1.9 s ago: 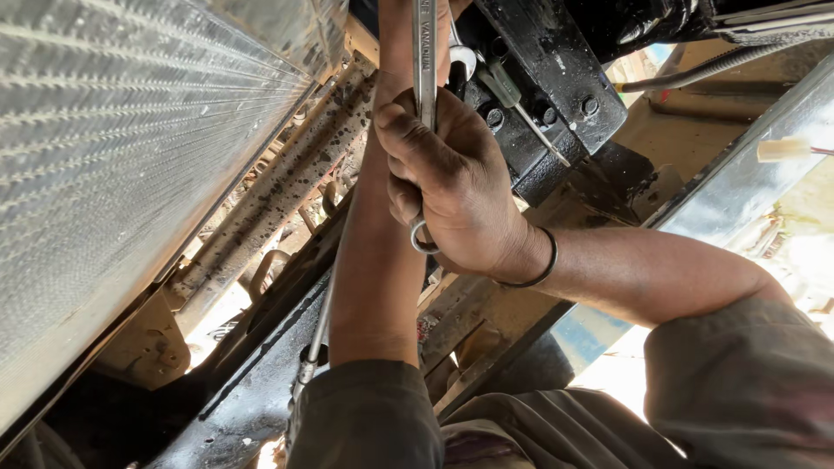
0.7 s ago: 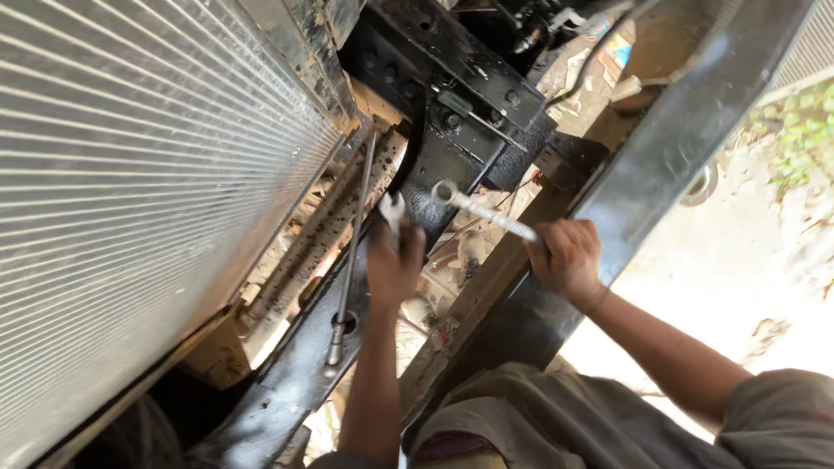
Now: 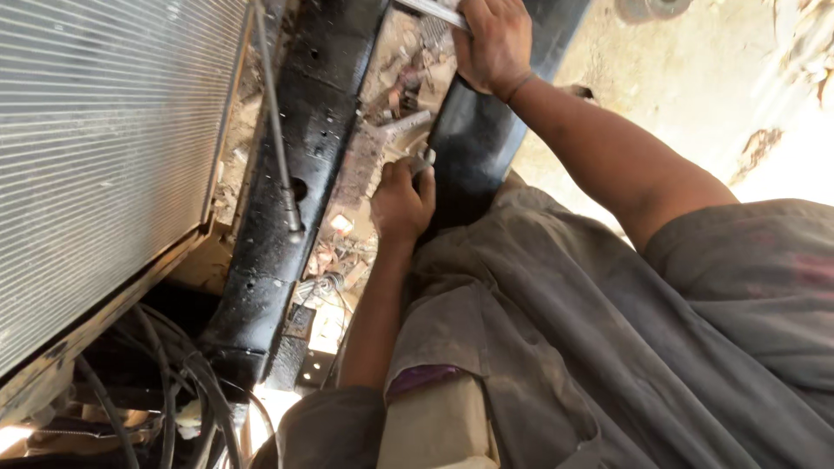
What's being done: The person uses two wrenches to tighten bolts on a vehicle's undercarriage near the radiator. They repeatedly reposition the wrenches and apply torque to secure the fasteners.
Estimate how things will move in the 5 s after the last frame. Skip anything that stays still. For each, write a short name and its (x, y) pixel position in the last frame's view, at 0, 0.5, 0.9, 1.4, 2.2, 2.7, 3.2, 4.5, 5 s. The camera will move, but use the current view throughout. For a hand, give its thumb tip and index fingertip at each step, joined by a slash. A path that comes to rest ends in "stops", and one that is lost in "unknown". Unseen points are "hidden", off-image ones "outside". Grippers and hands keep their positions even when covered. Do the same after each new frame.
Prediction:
long silver combination wrench: (443, 14) (426, 4) outside (404, 0) outside outside stops
shorter silver open-end wrench: (418, 165) (415, 165) (410, 172) (404, 181) outside outside outside outside hidden
left hand: (429, 170)/(414, 163) (423, 166)/(408, 162) (409, 171)/(394, 165) (410, 172)/(394, 166) outside outside outside outside outside

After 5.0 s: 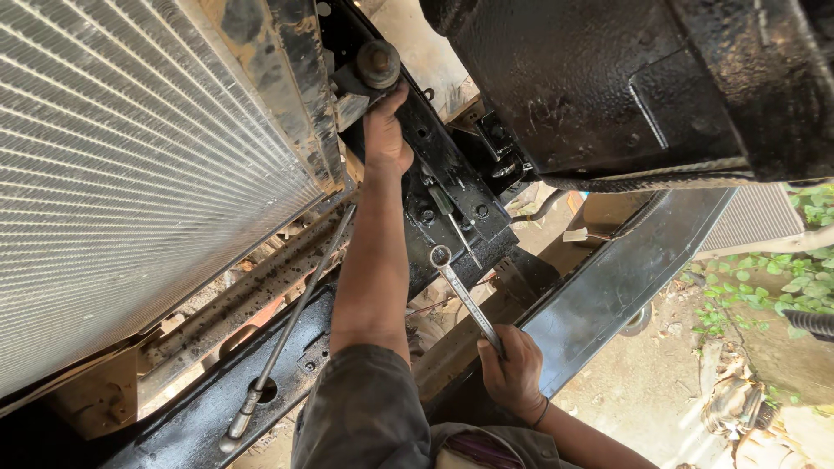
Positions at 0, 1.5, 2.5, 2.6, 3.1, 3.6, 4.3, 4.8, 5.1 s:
long silver combination wrench: (473, 309) (388, 149) (426, 136) (437, 127) (398, 145) (369, 147) stops
shorter silver open-end wrench: hidden hidden (417, 157) (415, 156) hidden hidden (395, 136) (402, 126) (396, 126)
left hand: (398, 92)/(400, 85) (403, 99)/(397, 117) (399, 92)/(401, 89) (400, 92)/(399, 84) (400, 106)/(402, 105) (395, 148)/(393, 135) (395, 158)/(389, 130) (428, 140)/(414, 129) (432, 132)/(422, 121)
right hand: (482, 339)/(488, 335) (397, 183)/(384, 192) (443, 166)/(434, 182) (455, 155)/(446, 170) (405, 176)/(393, 186) (358, 179)/(353, 188) (353, 175)/(348, 189) (355, 177)/(350, 190) (357, 184)/(349, 192)

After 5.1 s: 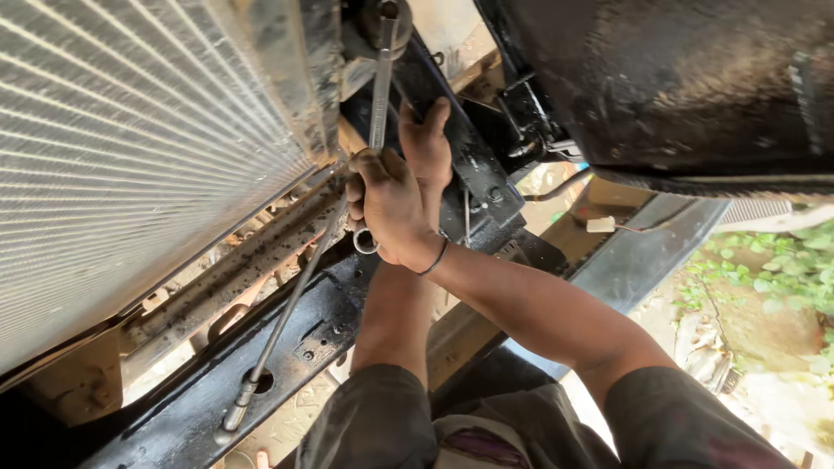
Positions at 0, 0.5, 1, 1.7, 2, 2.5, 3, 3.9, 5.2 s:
long silver combination wrench: (378, 125) (463, 99) (430, 114) (410, 124) (457, 99) (430, 116) (424, 121) (382, 131) (454, 104)
right hand: (366, 165)/(357, 174) (479, 133)/(473, 155) (452, 149)/(443, 162) (409, 160)/(402, 177) (478, 129)/(473, 153) (439, 145)/(432, 162) (422, 166)/(419, 179) (376, 162)/(366, 179) (471, 126)/(467, 151)

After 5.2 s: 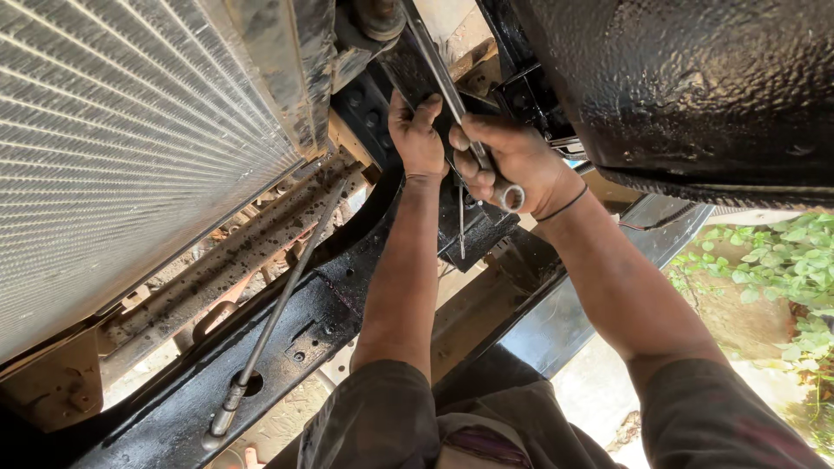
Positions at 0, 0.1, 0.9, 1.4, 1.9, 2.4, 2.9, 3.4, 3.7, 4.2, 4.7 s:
long silver combination wrench: (451, 96) (452, 98) (402, 119) (378, 125) (454, 102) (416, 119) (439, 110) (378, 117) (403, 119) (444, 107) (418, 122)
left hand: (434, 102)/(427, 85) (434, 102)/(427, 83) (428, 106)/(419, 85) (428, 102)/(413, 77) (429, 104)/(424, 83) (428, 97)/(415, 78) (430, 104)/(421, 82) (424, 110)/(402, 93) (394, 122)/(410, 95) (430, 100)/(421, 76) (418, 112)/(412, 82)
right hand: (469, 119)/(464, 145) (473, 124)/(468, 151) (403, 152)/(398, 173) (374, 140)/(370, 161) (464, 127)/(461, 153) (404, 134)/(401, 157) (452, 136)/(448, 160) (366, 137)/(361, 158) (397, 149)/(393, 171) (460, 134)/(458, 160) (421, 136)/(410, 154)

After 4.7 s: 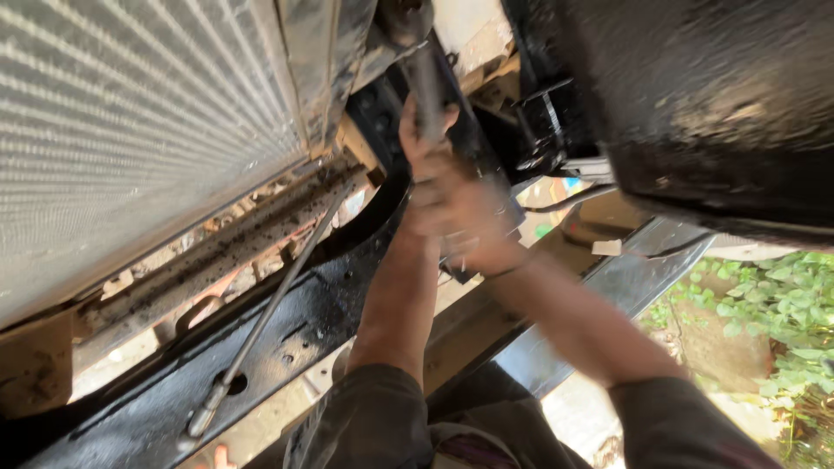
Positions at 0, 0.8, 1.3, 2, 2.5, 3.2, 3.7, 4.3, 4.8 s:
long silver combination wrench: (433, 128) (456, 115) (405, 123) (422, 126) (444, 120) (413, 126) (463, 111) (400, 127) (462, 116)
left hand: (430, 117)/(427, 87) (444, 110)/(438, 83) (440, 127)/(427, 104) (446, 111)/(436, 90) (443, 105)/(433, 87) (417, 130)/(420, 126) (446, 110)/(441, 88) (433, 133)/(423, 114) (444, 112)/(439, 87)
right hand: (435, 142)/(422, 159) (474, 143)/(471, 167) (403, 153)/(394, 179) (419, 147)/(414, 171) (456, 147)/(453, 175) (411, 152)/(403, 173) (480, 135)/(479, 166) (388, 167)/(384, 176) (478, 138)/(477, 169)

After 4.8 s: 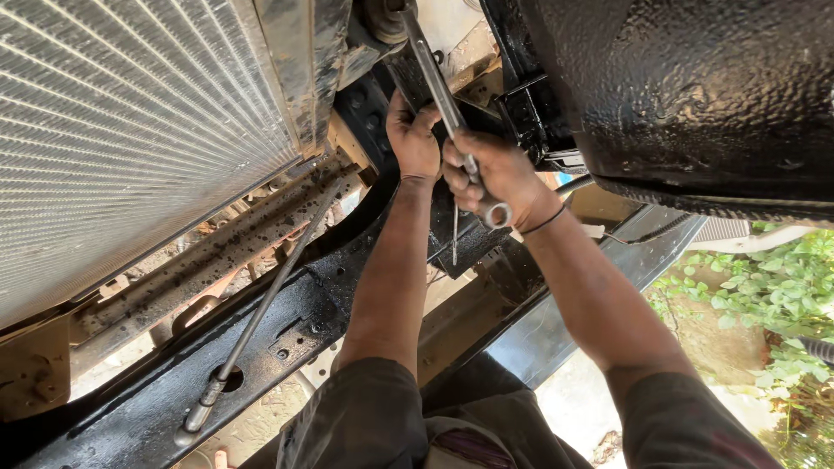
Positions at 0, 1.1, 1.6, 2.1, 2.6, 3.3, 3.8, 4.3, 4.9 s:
long silver combination wrench: (447, 109) (455, 103) (424, 118) (428, 114) (439, 115) (443, 109) (375, 111) (447, 110) (418, 125)
left hand: (432, 108)/(426, 84) (435, 106)/(425, 82) (432, 105)/(423, 82) (427, 110)/(416, 89) (435, 104)/(428, 84) (432, 106)/(427, 82) (396, 127)/(365, 111) (434, 104)/(427, 89) (429, 114)/(420, 91)
right hand: (463, 131)/(463, 161) (476, 122)/(478, 153) (433, 136)/(427, 159) (433, 139)/(425, 165) (460, 149)/(463, 174) (459, 127)/(457, 156) (367, 144)/(365, 162) (456, 130)/(457, 160) (423, 150)/(420, 175)

